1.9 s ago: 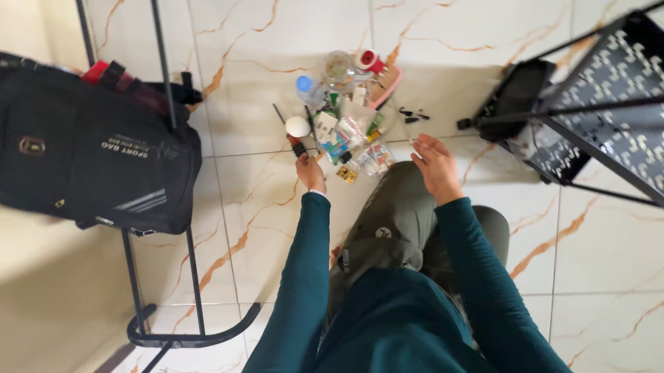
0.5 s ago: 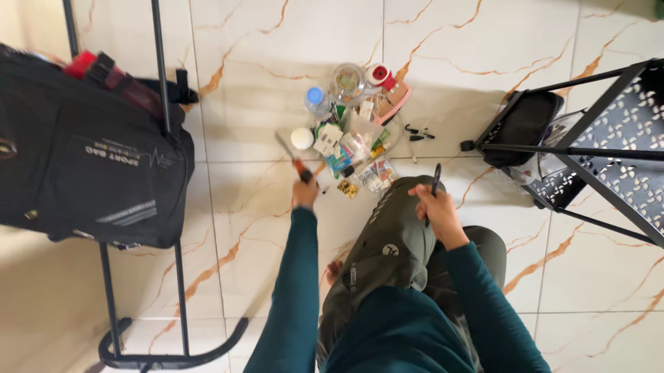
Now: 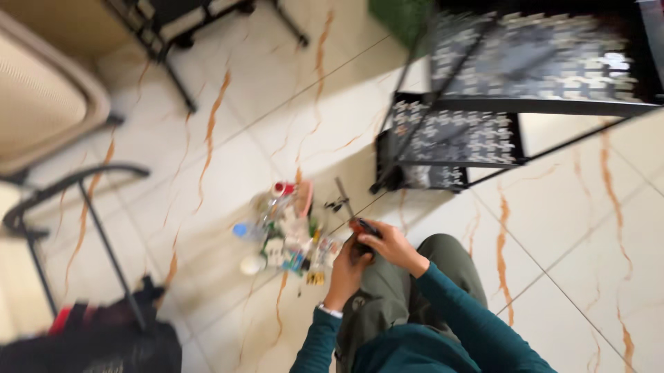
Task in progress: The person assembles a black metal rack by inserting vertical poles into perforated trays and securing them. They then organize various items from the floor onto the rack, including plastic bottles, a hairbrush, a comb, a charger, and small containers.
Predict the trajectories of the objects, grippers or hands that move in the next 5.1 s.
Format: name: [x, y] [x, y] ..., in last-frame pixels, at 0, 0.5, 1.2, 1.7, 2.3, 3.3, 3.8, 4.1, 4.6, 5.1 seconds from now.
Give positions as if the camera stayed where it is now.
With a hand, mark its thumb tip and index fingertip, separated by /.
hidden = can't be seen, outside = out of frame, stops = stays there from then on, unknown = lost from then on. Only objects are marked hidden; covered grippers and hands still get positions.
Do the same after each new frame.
orange and black screwdriver: [355, 223] [504, 125] [460, 148] [460, 153] stops
black pen: [367, 228] [488, 120] [473, 134] [463, 143] stops
clear round jar: [274, 205] [274, 205] [274, 205] [274, 205] [271, 219] [423, 217] [559, 43] [498, 49] hidden hidden
left hand: [368, 254]/[362, 240] [459, 150]/[453, 135] [454, 152]/[440, 127] [367, 194]/[370, 187] [279, 222]/[268, 217] [404, 232]/[414, 218] [525, 118]/[504, 80] [457, 131]/[439, 107] [310, 197]/[301, 191] [299, 184]/[283, 172]
right hand: [363, 234]/[362, 224] [500, 133]/[498, 115] [469, 133]/[471, 123] [425, 172]/[414, 165] [343, 194]/[335, 192] [443, 253]/[459, 191] [553, 74]/outside [486, 84]/[548, 10] [352, 164]/[339, 154] [336, 165]/[332, 157]

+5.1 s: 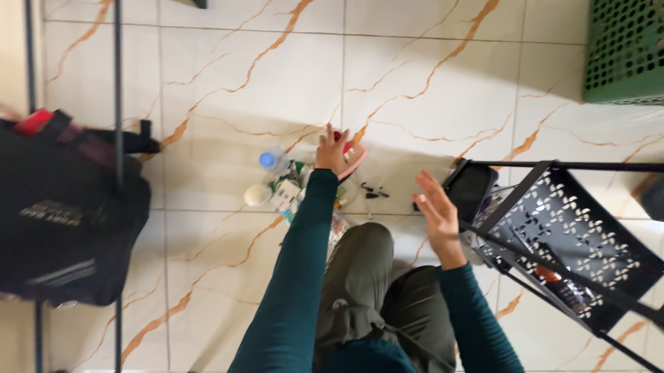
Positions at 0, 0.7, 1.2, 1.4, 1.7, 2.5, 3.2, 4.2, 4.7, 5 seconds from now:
red and white plug-in device: [341, 141] [472, 291] outside outside outside stops
white lotion bottle: [257, 195] [257, 195] [257, 195] [257, 195] [257, 195] [257, 195] [270, 187] outside outside outside
clear bottle with blue cap: [275, 162] [275, 162] [275, 162] [275, 162] [275, 162] [275, 162] [338, 188] outside outside outside
left hand: [351, 153]/[345, 129] [476, 311]/[519, 287] outside outside outside [283, 198]/[256, 176] [278, 194]/[266, 175] unknown
right hand: [418, 196]/[417, 178] [483, 309]/[530, 281] outside outside outside [299, 185]/[290, 158] [344, 205]/[348, 189] outside outside unknown

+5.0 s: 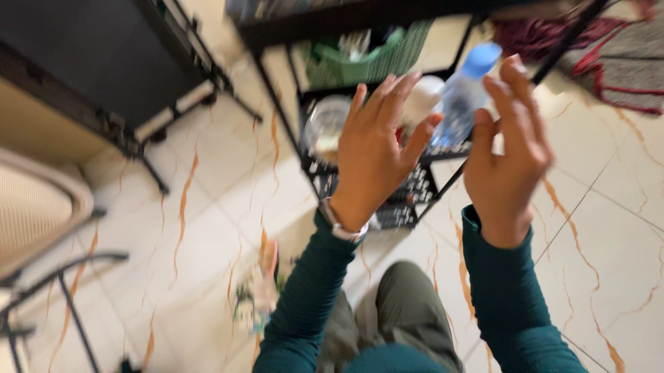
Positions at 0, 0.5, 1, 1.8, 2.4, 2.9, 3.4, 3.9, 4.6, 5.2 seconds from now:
white card packet: [245, 314] [254, 313] [264, 313] [285, 278] [304, 282] [390, 194] hidden hidden [358, 184] [358, 184]
clear packet of small accessories: [293, 313] [293, 313] [293, 313] [293, 313] [296, 304] [360, 193] [366, 173] [366, 174] hidden hidden
blue and white packet: [268, 325] [268, 325] [268, 325] [274, 313] stops
left hand: [438, 119]/[413, 74] [188, 284]/[192, 278] [269, 322]/[255, 325] [280, 310]/[279, 309] [285, 301]/[285, 299] [336, 235]/[334, 225] [347, 232]/[346, 226] [326, 241]/[326, 235] [260, 342]/[261, 333] [250, 371]/[252, 366]
right hand: [482, 110]/[489, 83] [267, 249]/[258, 243] [284, 290]/[281, 286] [287, 278]/[291, 277] [305, 277]/[304, 273] [391, 196]/[398, 185] [382, 152]/[384, 149] [375, 154]/[381, 149] [339, 254]/[335, 251] [284, 324]/[287, 320]

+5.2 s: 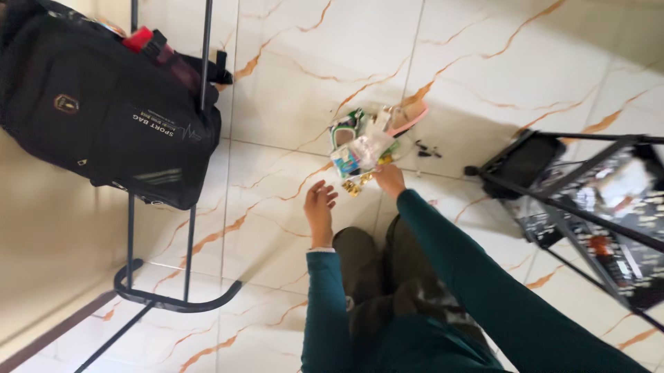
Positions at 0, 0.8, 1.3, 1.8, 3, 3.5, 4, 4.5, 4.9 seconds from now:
blue and white packet: [347, 161] [350, 188] [343, 177] [521, 267] hidden hidden hidden [649, 245] [649, 245]
translucent plastic pouch: [373, 143] [383, 139] [391, 153] [576, 263] hidden hidden hidden hidden hidden
pink comb: [408, 117] [408, 117] [408, 117] [408, 117] [408, 117] [407, 132] [424, 157] [428, 173] [478, 188]
black comb: hidden hidden hidden hidden hidden hidden [407, 159] [402, 172] [461, 189]
left hand: [321, 187]/[323, 181] [353, 189]/[348, 183] [345, 177]/[345, 173] [547, 261]/[532, 237] [370, 173]/[371, 166] [347, 191]/[348, 186] [379, 180]/[378, 175] [397, 192]/[400, 188] [441, 207]/[447, 201]
right hand: [365, 170]/[370, 169] [383, 150]/[389, 144] [402, 154]/[406, 152] [549, 283]/[578, 266] [466, 206]/[459, 200] [400, 140]/[406, 150] [412, 164]/[411, 162] [422, 183]/[416, 181] [478, 229]/[489, 209]

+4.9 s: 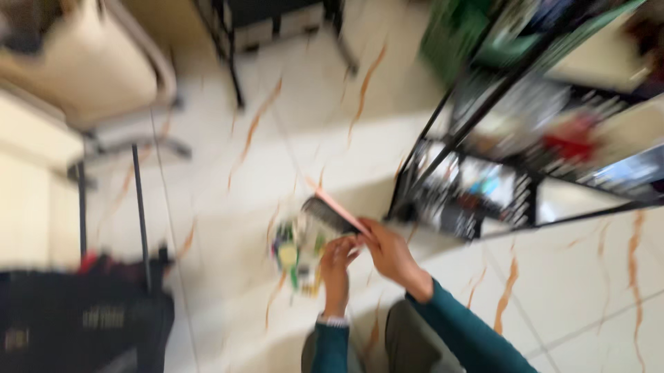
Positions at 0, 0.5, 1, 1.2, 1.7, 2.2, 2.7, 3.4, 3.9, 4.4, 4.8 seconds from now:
pink comb: [338, 208] outside outside outside stops
black comb: [332, 217] [453, 150] outside hidden hidden hidden hidden hidden hidden hidden hidden
green hand mirror: [288, 257] [288, 257] [288, 257] [288, 257] [288, 257] [288, 257] [310, 227] outside outside hidden hidden
left hand: [344, 244]/[348, 238] [576, 2]/outside outside outside [273, 210]/[285, 202] [294, 267]/[299, 265] [282, 247]/[288, 242] outside outside [288, 196]/[297, 186] [306, 264]/[304, 258]
right hand: [365, 236]/[362, 219] outside outside outside [377, 192]/[367, 184] [314, 244]/[316, 242] [321, 226]/[323, 224] outside outside [381, 159]/[376, 155] [330, 221]/[324, 214]

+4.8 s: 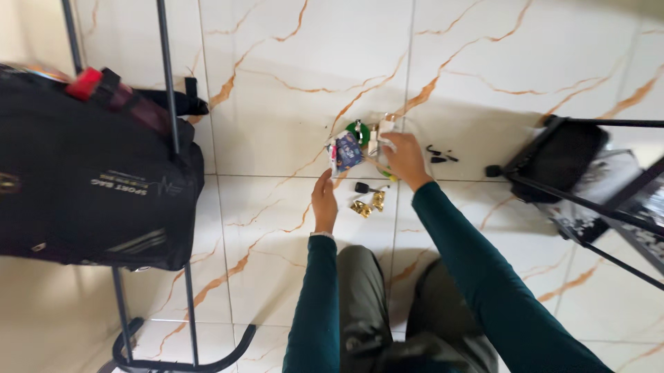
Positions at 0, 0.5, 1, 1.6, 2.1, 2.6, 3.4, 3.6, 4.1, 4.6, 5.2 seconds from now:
green jar lid: [358, 133] [368, 135] [401, 160] [509, 246] hidden hidden hidden hidden hidden hidden hidden
small pink tube with white cap: [333, 153] [333, 153] [334, 154] [492, 338] hidden hidden hidden outside outside hidden hidden
gold hair clip: [361, 208] [361, 208] [361, 208] [361, 208] [361, 208] [361, 208] [361, 208] [361, 208] [361, 208] [361, 208] [367, 184]
gold hair clip: [379, 200] [379, 200] [379, 200] [379, 200] [379, 200] [379, 200] [379, 200] [379, 200] [379, 200] [379, 200] [389, 177]
left hand: [329, 181]/[330, 170] [346, 170]/[342, 157] [339, 173]/[334, 163] [421, 212]/[409, 213] outside outside outside outside [559, 302]/[565, 264] [361, 210]/[357, 199] [364, 188]/[355, 180]
right hand: [386, 148]/[383, 134] [370, 151]/[363, 126] [393, 174]/[404, 137] [498, 265]/[515, 221] unknown

